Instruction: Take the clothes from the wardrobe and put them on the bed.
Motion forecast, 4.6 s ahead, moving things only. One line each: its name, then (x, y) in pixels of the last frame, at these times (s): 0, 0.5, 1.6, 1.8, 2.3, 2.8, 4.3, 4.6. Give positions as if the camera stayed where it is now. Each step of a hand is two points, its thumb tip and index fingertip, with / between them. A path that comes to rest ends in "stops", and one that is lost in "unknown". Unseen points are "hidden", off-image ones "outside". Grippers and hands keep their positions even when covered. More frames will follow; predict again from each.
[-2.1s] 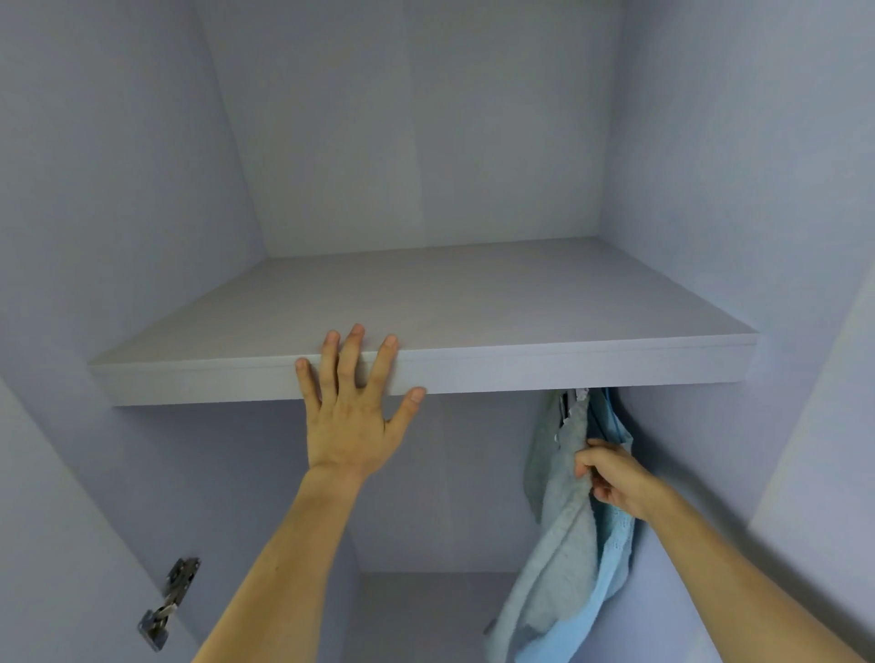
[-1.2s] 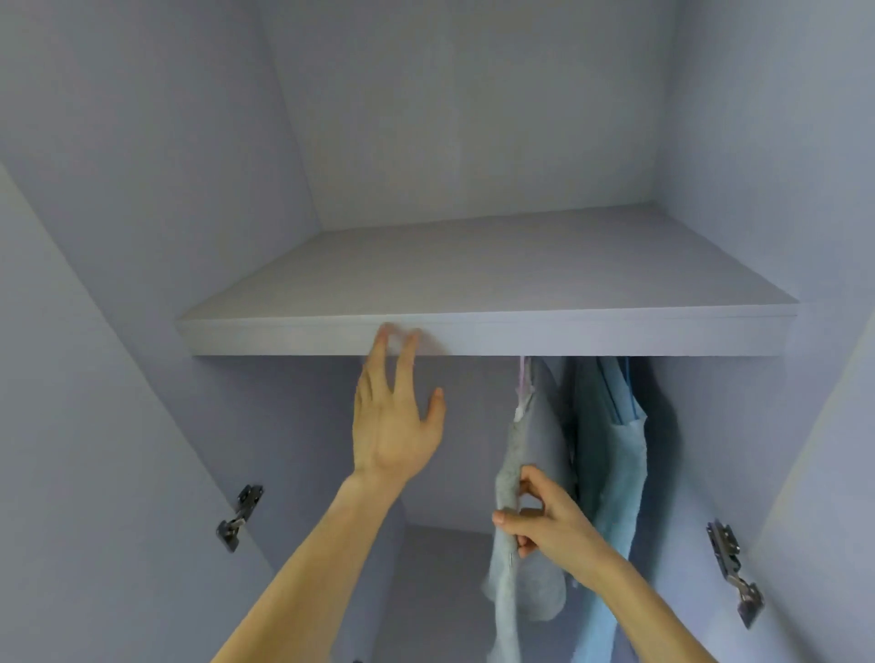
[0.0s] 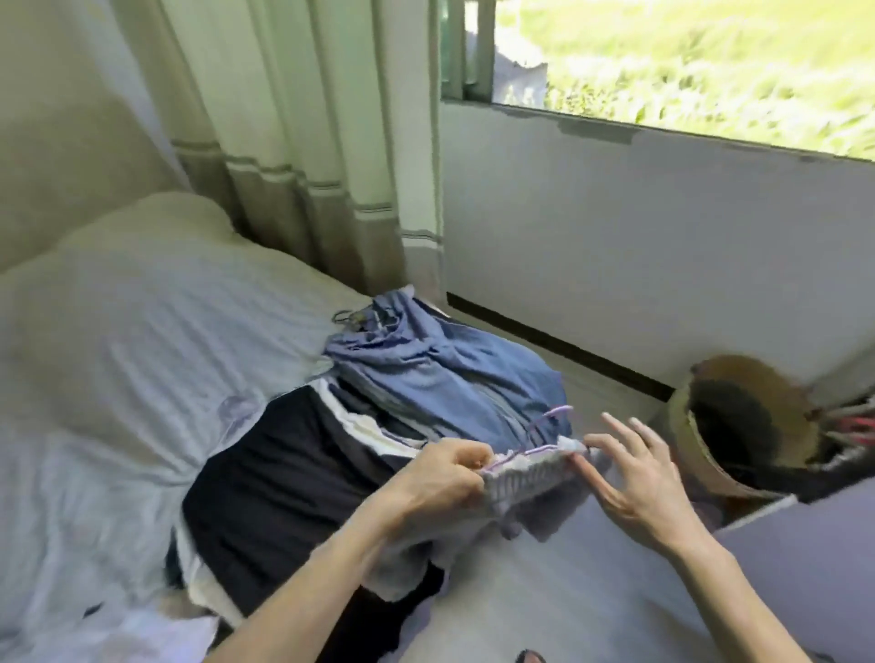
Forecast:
grey knit sweater on pink hanger: (499, 506) (397, 562) (233, 436) (229, 434) (235, 450) (254, 476) (283, 473) (288, 460)
left hand: (485, 503)/(479, 491) (330, 489)/(299, 519) (192, 416)/(198, 420) (196, 413)/(202, 417) (226, 489)/(208, 489) outside (347, 564)/(324, 536) (354, 569)/(335, 540)
right hand: (576, 458)/(576, 444) (415, 423)/(431, 407) (309, 392)/(312, 388) (294, 393)/(298, 392) (334, 442)/(369, 423) (393, 480)/(431, 449) (428, 493)/(455, 462) (434, 474)/(440, 476)

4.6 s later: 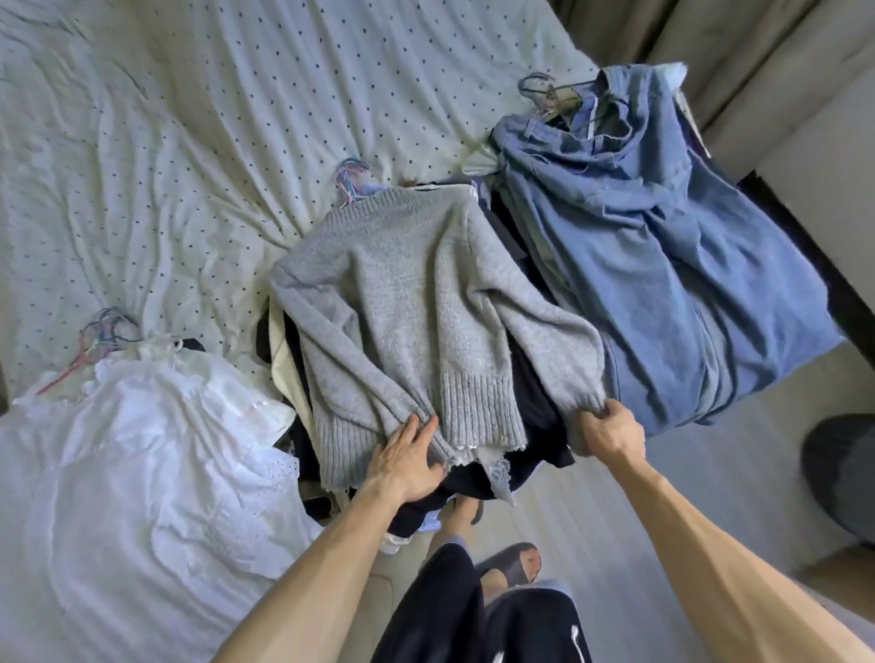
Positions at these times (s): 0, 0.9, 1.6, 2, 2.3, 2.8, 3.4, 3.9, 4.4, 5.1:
grey knit sweater on pink hanger: (417, 328) (368, 212) stops
left hand: (443, 461)/(433, 410) (659, 524)/(638, 490) outside unknown
right hand: (586, 414)/(594, 421) (797, 624)/(786, 563) unknown

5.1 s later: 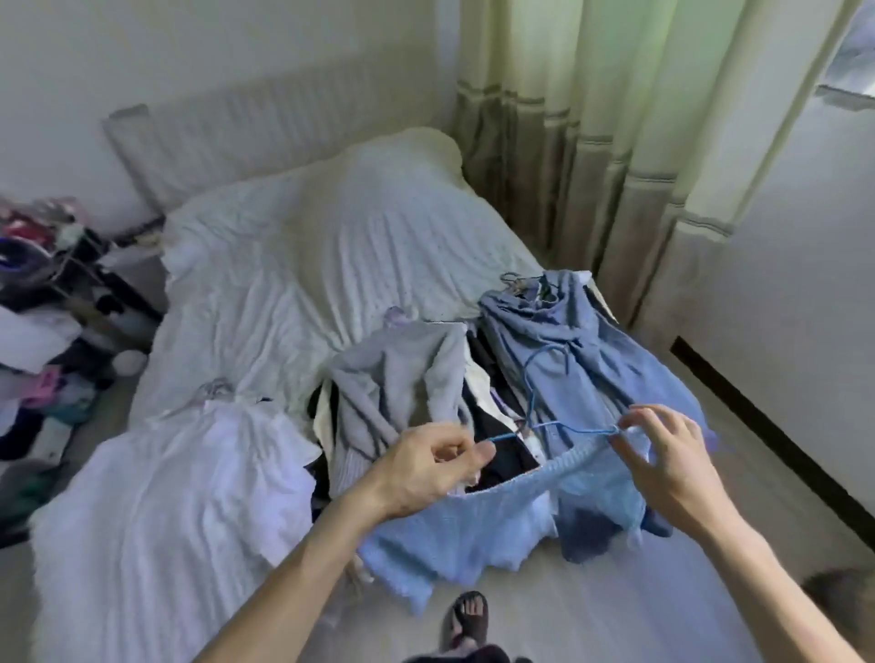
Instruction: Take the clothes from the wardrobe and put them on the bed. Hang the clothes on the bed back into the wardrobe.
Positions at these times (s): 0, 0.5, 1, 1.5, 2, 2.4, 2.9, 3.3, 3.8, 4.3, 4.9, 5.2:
light blue knit sweater on blue hanger: (506, 519) (412, 491) (393, 379) (403, 381) (411, 411) (398, 395) stops
blue jeans on black hanger: (581, 362) (581, 362) (581, 362) (581, 362) (581, 362) (581, 362) (581, 362) (581, 362) (581, 362) (559, 401) (560, 378) (585, 387)
left hand: (493, 445)/(470, 470) (351, 343)/(349, 371) (337, 265)/(338, 285) (356, 312)/(358, 311) (376, 338)/(371, 335) (378, 342)/(372, 338) (456, 314)/(458, 304) (526, 311)/(525, 297) (523, 304)/(518, 299) (493, 298)/(476, 290) (512, 277)/(500, 277) (588, 283)/(585, 275)
right hand: (613, 445)/(618, 432) (505, 353)/(522, 360) (445, 282)/(455, 296) (440, 303)/(442, 306) (425, 343)/(435, 329) (433, 316)/(437, 312) (516, 291)/(514, 277) (604, 316)/(600, 298) (610, 297)/(608, 286) (580, 330)/(576, 325) (577, 316)/(584, 321) (605, 265)/(606, 272)

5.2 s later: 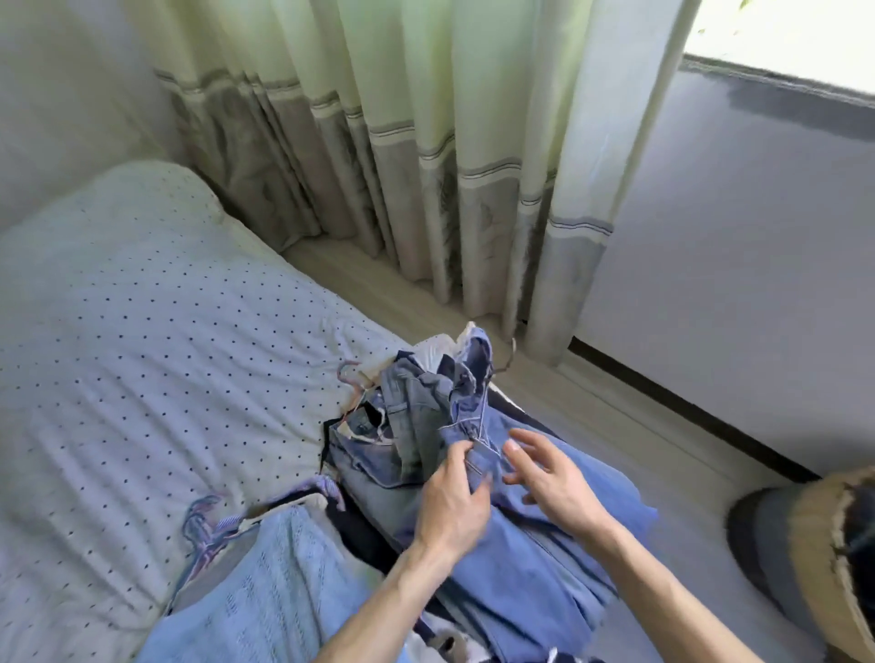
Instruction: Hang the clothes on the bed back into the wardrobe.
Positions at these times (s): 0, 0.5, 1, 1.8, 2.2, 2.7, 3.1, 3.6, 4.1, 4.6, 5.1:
blue jeans on black hanger: (520, 533) outside outside outside hidden hidden hidden hidden hidden hidden hidden
left hand: (491, 473)/(477, 445) outside unknown
right hand: (506, 444)/(507, 434) outside unknown

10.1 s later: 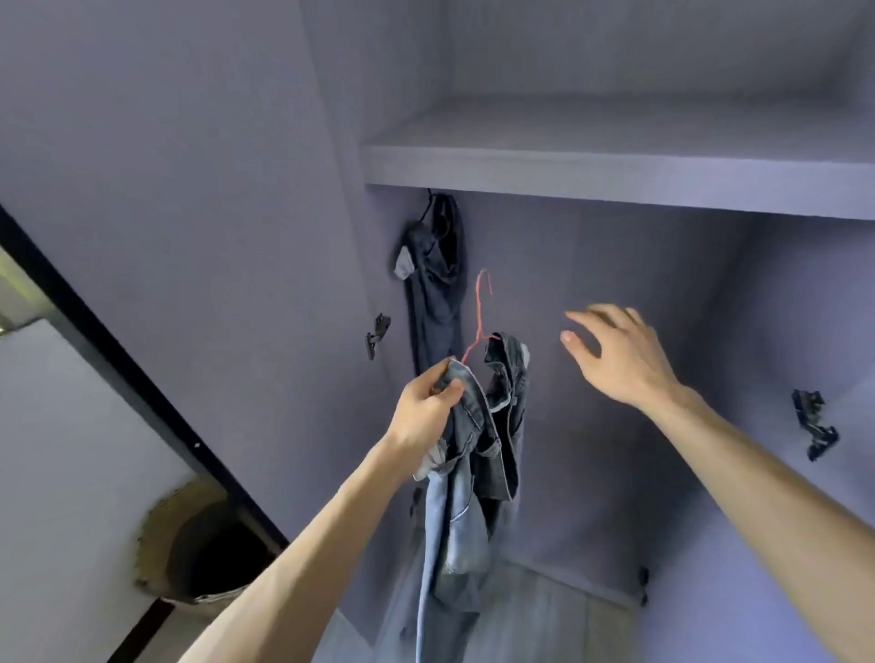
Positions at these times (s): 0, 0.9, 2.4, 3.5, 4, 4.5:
faded blue jeans on pink hanger: (465, 492) (470, 319) (468, 311) hidden hidden hidden
left hand: (460, 382)/(468, 365) (458, 240)/(447, 219) (410, 260)/(409, 243) outside unknown
right hand: (568, 333)/(571, 312) (517, 174)/(523, 127) (522, 177)/(524, 138) outside outside outside

